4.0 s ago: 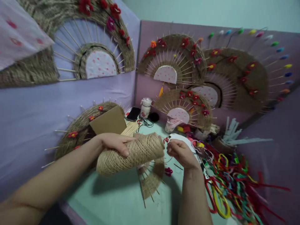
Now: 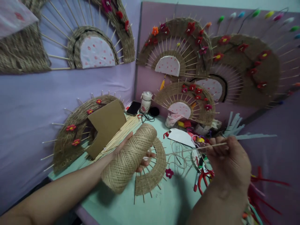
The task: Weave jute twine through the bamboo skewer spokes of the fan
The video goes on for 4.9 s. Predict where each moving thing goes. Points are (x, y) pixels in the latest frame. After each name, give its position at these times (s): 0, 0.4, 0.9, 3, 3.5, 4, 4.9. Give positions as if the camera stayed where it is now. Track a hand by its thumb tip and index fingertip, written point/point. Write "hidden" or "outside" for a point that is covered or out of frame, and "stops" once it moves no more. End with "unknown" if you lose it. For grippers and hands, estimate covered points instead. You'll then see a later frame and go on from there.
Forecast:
spool of jute twine: (130, 157) (136, 144) (122, 111) (159, 117) (168, 109) (167, 111) (165, 113)
half-woven jute fan with bamboo spokes: (152, 169) (152, 169) (152, 169) (152, 169) (152, 169) (152, 169) (153, 163)
loose strand of jute twine: (206, 147) (231, 159) (241, 153) hidden hidden (187, 160) (182, 163)
left hand: (134, 133)/(153, 150) (130, 130)/(145, 137) (123, 104)/(125, 106) (154, 120)/(153, 109) (169, 117)/(162, 104) (164, 120)/(157, 107) (147, 155)/(140, 143)
right hand: (228, 136)/(231, 154) (274, 153)/(269, 168) (287, 162)/(276, 173) unknown

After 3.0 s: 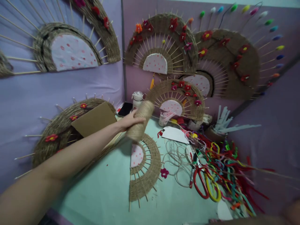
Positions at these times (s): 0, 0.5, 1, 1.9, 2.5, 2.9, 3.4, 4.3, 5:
spool of jute twine: (141, 120) (156, 109) (155, 112) (153, 110) stops
half-woven jute fan with bamboo spokes: (145, 166) (145, 166) (145, 166) (145, 166) (138, 147) (153, 129) (152, 125) (147, 128) (148, 135)
left hand: (143, 121)/(143, 110) (160, 116)/(153, 103) (156, 120)/(148, 108) (140, 158)/(133, 146) (127, 136)/(131, 135) (143, 115)/(149, 116) (145, 115)/(150, 116) (142, 118)/(147, 116) (143, 125)/(148, 120)

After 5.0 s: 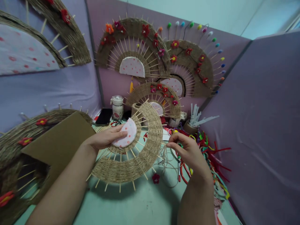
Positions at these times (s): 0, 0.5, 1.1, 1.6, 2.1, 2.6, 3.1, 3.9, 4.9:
half-woven jute fan with bamboo spokes: (136, 146) (138, 147) (137, 154) (142, 162) (138, 165) (131, 176) (135, 179) (136, 190) (142, 203)
loose strand of jute twine: (168, 162) (172, 160) (172, 158) (175, 158) (170, 159) (170, 160) (171, 158) (173, 156) (156, 148)
left hand: (128, 134)/(133, 127) (130, 135)/(136, 133) (133, 140)/(137, 138) (133, 146)/(140, 139) (135, 144)/(137, 144) (137, 143)/(139, 145) (143, 149)/(144, 150) (147, 158)/(147, 158) (154, 175)/(156, 175)
right hand: (167, 143)/(170, 146) (166, 136)/(166, 138) (173, 136)/(173, 138) (173, 137)/(173, 138) (161, 136)/(161, 138) (162, 137)/(162, 138) (168, 132)/(170, 136) (164, 140)/(164, 141) (167, 144)/(167, 145)

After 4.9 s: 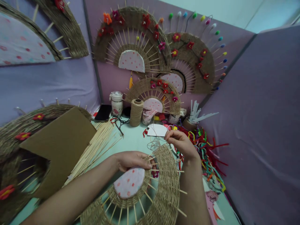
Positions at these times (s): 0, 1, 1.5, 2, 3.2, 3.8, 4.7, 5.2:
half-woven jute fan with bamboo spokes: (142, 196) (143, 180) (149, 181) (150, 180) (144, 179) (140, 176) (136, 169) (138, 164)
loose strand of jute twine: (156, 144) (164, 133) (162, 128) (163, 131) (168, 158) (165, 153) (162, 155) (163, 156)
left hand: (154, 169)/(156, 169) (153, 149)/(151, 150) (154, 148)/(152, 149) (154, 148)/(153, 149) (147, 131)/(145, 132) (138, 128)/(142, 126) (129, 120)/(133, 119) (124, 117)/(127, 116)
right hand: (167, 139)/(167, 141) (168, 127)/(159, 132) (165, 126)/(163, 127) (165, 129)/(161, 133) (152, 138)/(150, 139) (156, 132)/(155, 136) (150, 132)/(150, 135) (150, 131)/(151, 135)

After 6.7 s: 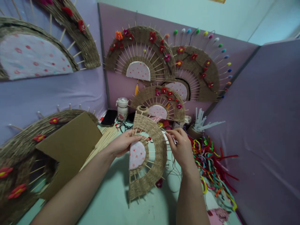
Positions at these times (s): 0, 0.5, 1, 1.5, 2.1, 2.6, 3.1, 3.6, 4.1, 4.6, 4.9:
half-woven jute fan with bamboo spokes: (148, 156) (146, 156) (143, 148) (141, 144) (140, 136) (136, 130) (136, 129) (129, 120) (127, 117) (122, 113) (121, 114)
loose strand of jute twine: (173, 167) (175, 168) (171, 167) (171, 167) (169, 167) (167, 166) (169, 166) (167, 165) (166, 164) (165, 162) (164, 162)
left hand: (144, 137)/(144, 133) (138, 135)/(139, 130) (133, 129)/(135, 124) (128, 125)/(131, 118) (125, 122)/(128, 113) (121, 119)/(123, 112) (120, 118)/(124, 111) (115, 116)/(117, 108) (110, 116)/(114, 110) (105, 115)/(107, 109) (106, 115)/(108, 109)
right hand: (168, 134)/(165, 132) (172, 135)/(167, 136) (169, 133)/(165, 135) (172, 133)/(167, 136) (172, 131)/(167, 134) (169, 132)/(166, 133) (171, 131)/(166, 131) (167, 133)/(164, 136) (168, 132)/(161, 134) (165, 134)/(161, 136) (165, 133)/(159, 131)

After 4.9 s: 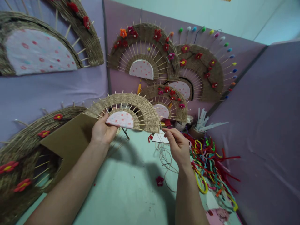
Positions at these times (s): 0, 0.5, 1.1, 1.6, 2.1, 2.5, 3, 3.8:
half-woven jute fan with bamboo spokes: (124, 112) (121, 110) (119, 110) (125, 114) (128, 120) (131, 124) (134, 128) (135, 139)
loose strand of jute twine: (166, 161) (164, 158) (164, 161) (166, 164) (168, 167) (169, 168) (169, 168) (171, 169)
left hand: (109, 113)/(111, 106) (104, 112)/(105, 106) (104, 109)/(100, 100) (108, 111)/(112, 107) (112, 113)/(116, 108) (114, 115)/(119, 111) (117, 117)/(122, 112) (122, 121)/(124, 117)
right hand: (168, 132)/(162, 130) (162, 132)/(160, 128) (156, 136)/(154, 138) (160, 136)/(158, 138) (156, 141)/(160, 144) (157, 142)/(159, 145) (160, 138)/(162, 142) (162, 142)/(162, 144)

